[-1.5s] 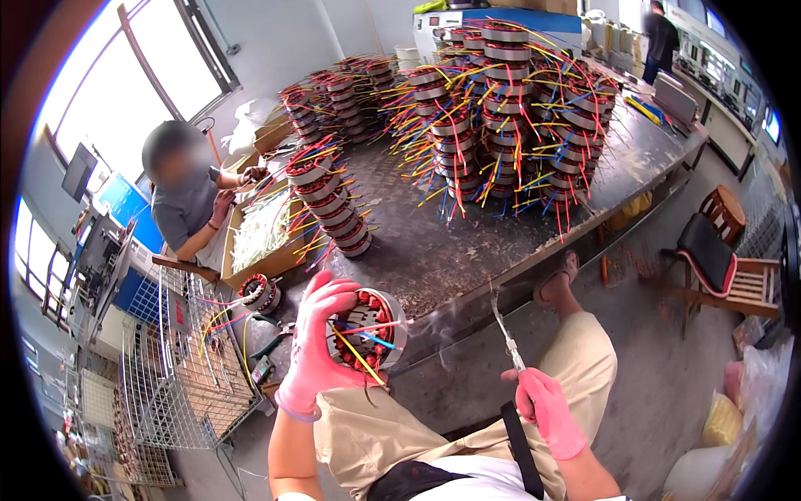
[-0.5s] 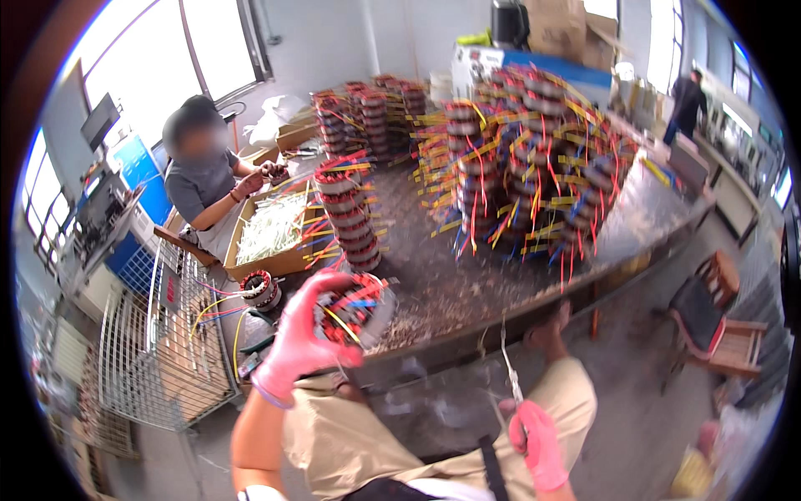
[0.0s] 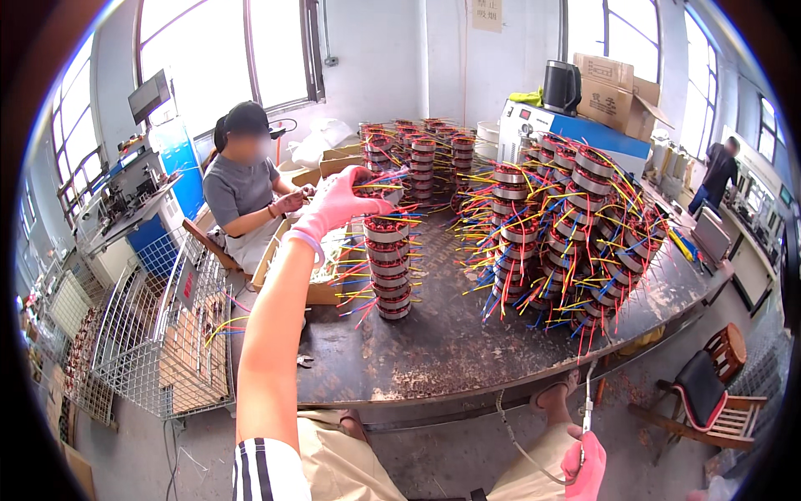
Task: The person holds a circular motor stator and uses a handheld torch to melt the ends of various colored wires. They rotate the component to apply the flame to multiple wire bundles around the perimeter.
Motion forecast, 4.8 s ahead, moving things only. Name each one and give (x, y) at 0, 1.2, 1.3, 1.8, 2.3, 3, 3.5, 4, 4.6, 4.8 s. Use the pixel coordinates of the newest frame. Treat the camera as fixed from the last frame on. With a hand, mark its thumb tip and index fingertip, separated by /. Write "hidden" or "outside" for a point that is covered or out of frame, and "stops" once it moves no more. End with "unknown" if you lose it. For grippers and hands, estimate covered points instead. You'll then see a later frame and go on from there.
handheld metal torch with hose: (587, 415) (607, 421) (604, 421) (610, 422) (638, 417) (729, 289) (737, 244) (735, 237) (733, 228) (732, 226)
red-wound stator with colored wires: (379, 190) (383, 213) (384, 212) (388, 218) (388, 218) (376, 225) (376, 245) (385, 313) (377, 290) (384, 287)
tall stack of wired stators: (390, 268) (390, 268) (390, 268) (390, 268) (390, 268) (391, 269) (386, 275) (394, 337) (386, 316) (391, 314)
left hand: (385, 209)/(369, 176) (392, 223)/(370, 199) (393, 227)/(374, 199) (375, 233)/(359, 203) (408, 308)/(365, 293) (412, 308)/(359, 304) (403, 310)/(371, 313) (415, 360)/(402, 354) (397, 341)/(387, 331) (397, 336)/(387, 325)
right hand: (590, 435)/(574, 432) (610, 438)/(588, 439) (609, 438)/(587, 439) (615, 441)/(590, 444) (643, 436)/(618, 437) (736, 310)/(723, 297) (747, 246)/(747, 265) (735, 218)/(742, 233) (736, 220)/(728, 228) (737, 219)/(730, 228)

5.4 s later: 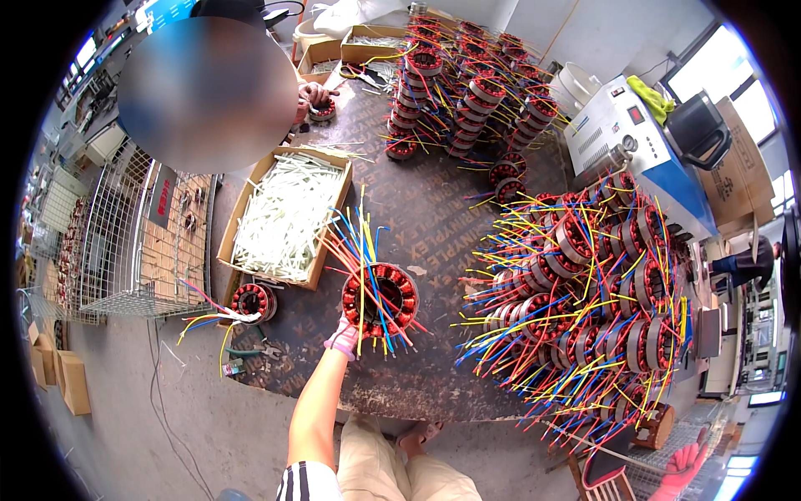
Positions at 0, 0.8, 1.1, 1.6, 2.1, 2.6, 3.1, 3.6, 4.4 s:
handheld metal torch with hose: (703, 436) (693, 444) (689, 451) (689, 450) (692, 455) (686, 459) (677, 464) (679, 458) (678, 469)
red-wound stator with colored wires: (380, 299) (423, 281) (409, 292) (372, 291) (312, 362) stops
tall stack of wired stators: (379, 307) (410, 306) (410, 306) (410, 306) (410, 306) (410, 306) (409, 293) (399, 293) (381, 284)
left hand: (368, 307)/(365, 288) (411, 298)/(407, 255) (410, 312)/(390, 263) (391, 305)/(353, 271) (331, 368)/(308, 350) (418, 299)/(356, 247) (397, 283)/(369, 210) (367, 249)/(352, 225) (340, 269)/(351, 264)
right hand: (704, 446)/(705, 434) (696, 452)/(694, 433) (687, 462)/(690, 442) (682, 463)/(688, 447) (693, 460)/(692, 443) (677, 472)/(688, 451) (677, 471)/(676, 453) (680, 467)/(679, 446) (680, 475)/(678, 457)

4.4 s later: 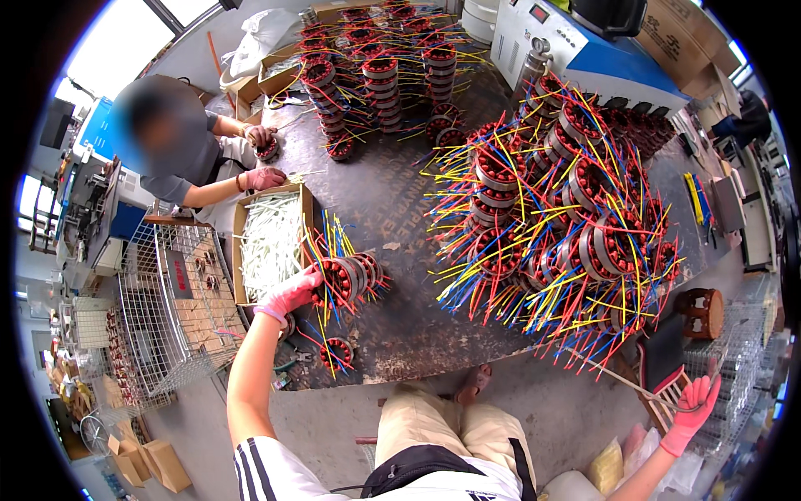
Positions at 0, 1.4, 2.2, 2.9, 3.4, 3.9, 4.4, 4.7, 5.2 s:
tall stack of wired stators: (353, 274) (355, 274) (356, 249) (348, 219) (345, 220) (346, 219) (345, 219) (344, 219) (343, 212)
left hand: (319, 275)/(333, 266) (392, 285)/(352, 294) (379, 268)/(344, 261) (369, 251)/(347, 234) (370, 266)/(340, 269) (377, 238)/(370, 243) (372, 238)/(366, 239) (374, 237)/(364, 239) (370, 234)/(363, 231)
right hand: (718, 379)/(713, 358) (719, 382)/(716, 363) (723, 371)/(712, 394) (724, 373)/(713, 389) (724, 368)/(714, 384) (719, 383)/(715, 368) (720, 382)/(719, 367) (726, 385)/(715, 403) (728, 383)/(715, 404)

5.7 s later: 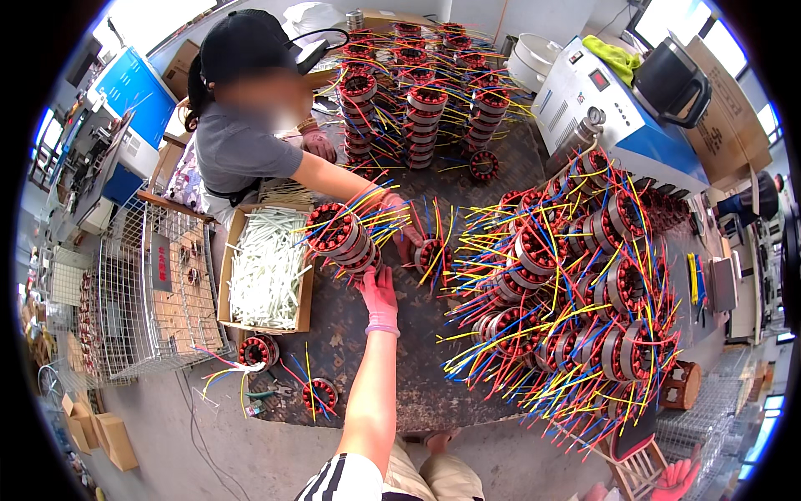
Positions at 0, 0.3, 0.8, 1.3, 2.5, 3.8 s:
tall stack of wired stators: (347, 240) (346, 240) (346, 238) (348, 239) (347, 237) (349, 207)
left hand: (368, 271)/(365, 267) (369, 270)/(365, 266) (366, 270)/(367, 266) (365, 268)/(366, 263) (366, 266)/(362, 263) (361, 238)/(355, 235)

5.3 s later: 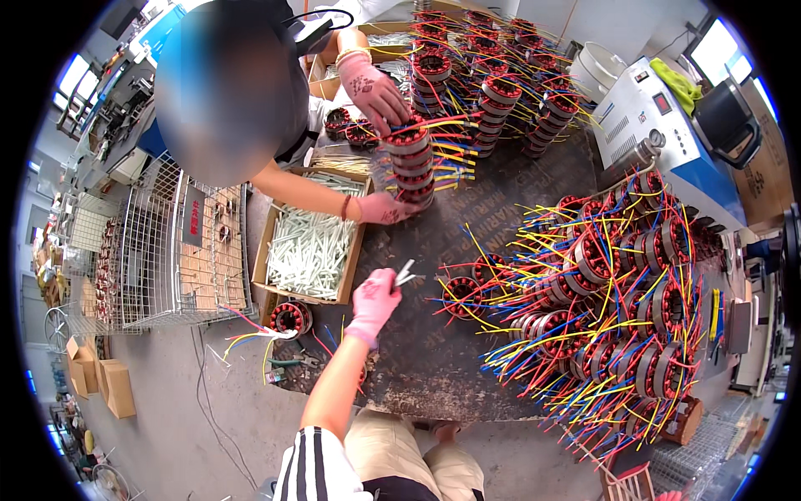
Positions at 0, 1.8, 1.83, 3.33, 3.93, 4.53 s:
short stack of two wired stators: (463, 297) (477, 288) (477, 289) (480, 395) stops
red-wound stator with colored wires: (491, 271) (491, 271) (491, 271) (436, 323) (489, 392) (486, 409)
left hand: (396, 288)/(389, 282) (479, 318)/(467, 275) (478, 320)/(465, 279) (432, 347)/(436, 302) (479, 410)/(499, 372) (334, 366)/(371, 359)
right hand: (692, 494)/outside outside/(669, 494) outside/(668, 494) outside/(660, 494) outside/(643, 495) outside/(591, 500)

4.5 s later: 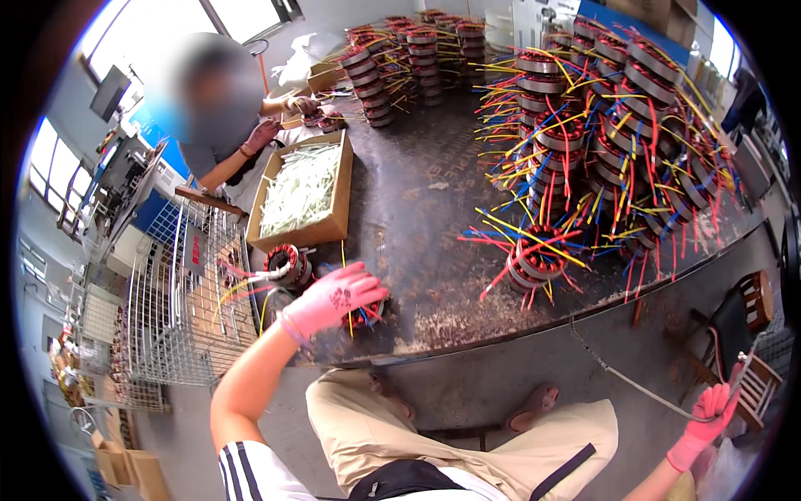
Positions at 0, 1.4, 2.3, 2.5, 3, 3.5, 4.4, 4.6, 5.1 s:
handheld metal torch with hose: (741, 371) (704, 371) (693, 371) (648, 385) (527, 400) (510, 384) (520, 394) stops
red-wound stator with colored wires: (364, 307) (401, 230) stops
red-wound stator with colored wires: (539, 253) (539, 253) (523, 250) (449, 296) (412, 310) (418, 313) (398, 309) stops
left hand: (343, 317)/(381, 283) (379, 254)/(365, 217) (516, 292)/(515, 217) (457, 334)/(456, 253) (417, 339)/(411, 276) (446, 333)/(417, 280) (397, 344)/(391, 348) (379, 338)/(396, 343) (394, 341)/(404, 347)
right hand: (735, 389)/(736, 362) (701, 387)/(696, 362) (687, 393)/(672, 383) (650, 408)/(625, 407) (535, 418)/(515, 419) (517, 403)/(500, 406) (528, 413)/(509, 417) stops

